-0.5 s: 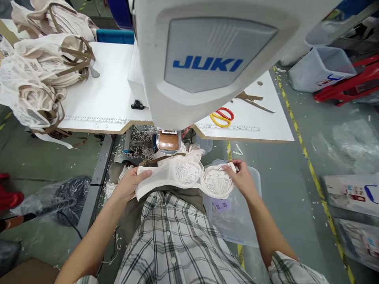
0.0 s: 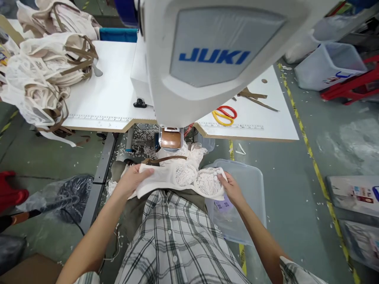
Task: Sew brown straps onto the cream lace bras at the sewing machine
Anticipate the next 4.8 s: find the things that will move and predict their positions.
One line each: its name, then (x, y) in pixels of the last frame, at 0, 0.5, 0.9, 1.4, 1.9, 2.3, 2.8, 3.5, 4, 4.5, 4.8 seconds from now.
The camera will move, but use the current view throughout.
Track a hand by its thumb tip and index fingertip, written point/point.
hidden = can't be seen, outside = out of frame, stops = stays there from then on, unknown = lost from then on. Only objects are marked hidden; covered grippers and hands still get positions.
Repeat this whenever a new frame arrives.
cream lace bra with brown straps: (184, 177) (178, 188) (164, 178) (164, 169) (162, 170) (162, 169) (150, 168) (152, 164) (156, 164) (160, 165) (161, 164)
left hand: (153, 168)/(154, 169) (167, 167)/(172, 166) (79, 129)/(80, 132) (52, 134)/(61, 140) (165, 174)/(162, 182) (174, 184)/(175, 181) (160, 166)/(163, 164) (164, 167)/(166, 173) (171, 166)/(169, 158) (174, 173)/(173, 172) (174, 171)/(172, 176)
right hand: (218, 174)/(214, 172) (173, 187)/(164, 170) (192, 179)/(189, 183) (203, 164)/(210, 161) (164, 171)/(162, 172) (178, 150)/(176, 154) (166, 168)/(166, 171) (183, 165)/(180, 166) (175, 166)/(170, 165) (178, 173)/(179, 174) (177, 173)/(177, 175)

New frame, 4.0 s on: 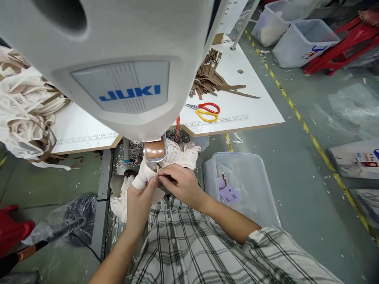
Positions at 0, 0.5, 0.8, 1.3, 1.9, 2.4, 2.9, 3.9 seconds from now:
cream lace bra with brown straps: (144, 177) (149, 177) (150, 176) (151, 176) (156, 174) (158, 171) (158, 170) (142, 156)
left hand: (158, 177)/(157, 169) (163, 183)/(164, 181) (163, 181)/(163, 186) (164, 179)/(165, 177) (170, 180)/(170, 177) (171, 177)/(166, 182) (172, 172)/(170, 170) (151, 173)/(156, 154)
right hand: (163, 177)/(158, 176) (168, 182)/(169, 184) (168, 183)/(167, 184) (171, 178)/(168, 179) (176, 179)/(175, 175) (175, 177)/(175, 178) (176, 173)/(177, 176) (164, 150)/(177, 150)

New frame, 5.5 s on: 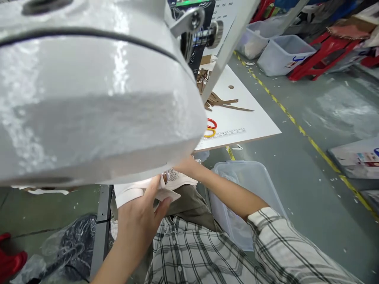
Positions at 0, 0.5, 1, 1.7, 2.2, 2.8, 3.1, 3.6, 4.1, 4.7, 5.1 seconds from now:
cream lace bra with brown straps: (147, 190) (168, 192) (160, 188) (155, 187) (161, 208) (167, 200) (170, 201) (159, 200) (168, 198) (155, 203) (157, 203)
red and yellow scissors: (210, 128) (210, 128) (210, 128) (210, 128) (210, 128) (210, 128) (210, 128) (210, 128) (210, 128) (207, 174) (179, 211)
left hand: (163, 196)/(157, 174) (167, 191)/(153, 171) (166, 190)/(155, 171) (166, 193)/(152, 171) (195, 223)/(169, 196) (175, 206)/(172, 221) (167, 202)/(168, 208) (164, 203)/(168, 210) (164, 199)/(163, 210) (153, 201)/(157, 203) (155, 201)/(158, 206)

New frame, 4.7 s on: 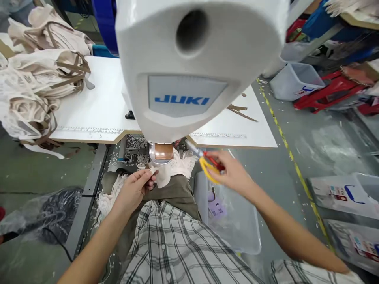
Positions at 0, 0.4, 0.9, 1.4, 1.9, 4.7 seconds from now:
cream lace bra with brown straps: (155, 174) (156, 175) (151, 179) (148, 180) (151, 176) (161, 159)
red and yellow scissors: (206, 161) (175, 185) (180, 190) (170, 188) (202, 165) (222, 117)
left hand: (155, 171)/(156, 175) (156, 172)/(156, 179) (146, 172)/(149, 181) (146, 173)/(148, 180) (145, 171)/(146, 179) (166, 167)/(160, 148)
right hand: (207, 166)/(205, 155) (178, 192)/(176, 180) (183, 201)/(179, 184) (170, 194)/(166, 181) (200, 166)/(197, 158) (171, 127)/(170, 128)

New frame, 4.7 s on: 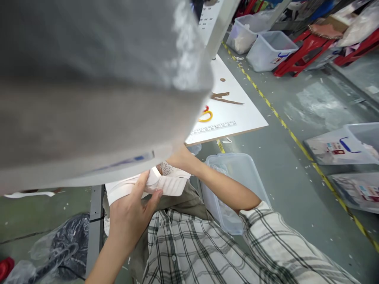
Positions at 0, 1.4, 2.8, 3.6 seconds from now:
cream lace bra with brown straps: (148, 183) (152, 186) (219, 261) outside
left hand: (156, 189)/(145, 169) (157, 192)/(140, 171) (216, 272)/(226, 270) outside
right hand: (150, 145)/(149, 146) (173, 151)/(170, 152) (239, 278)/(233, 271) outside

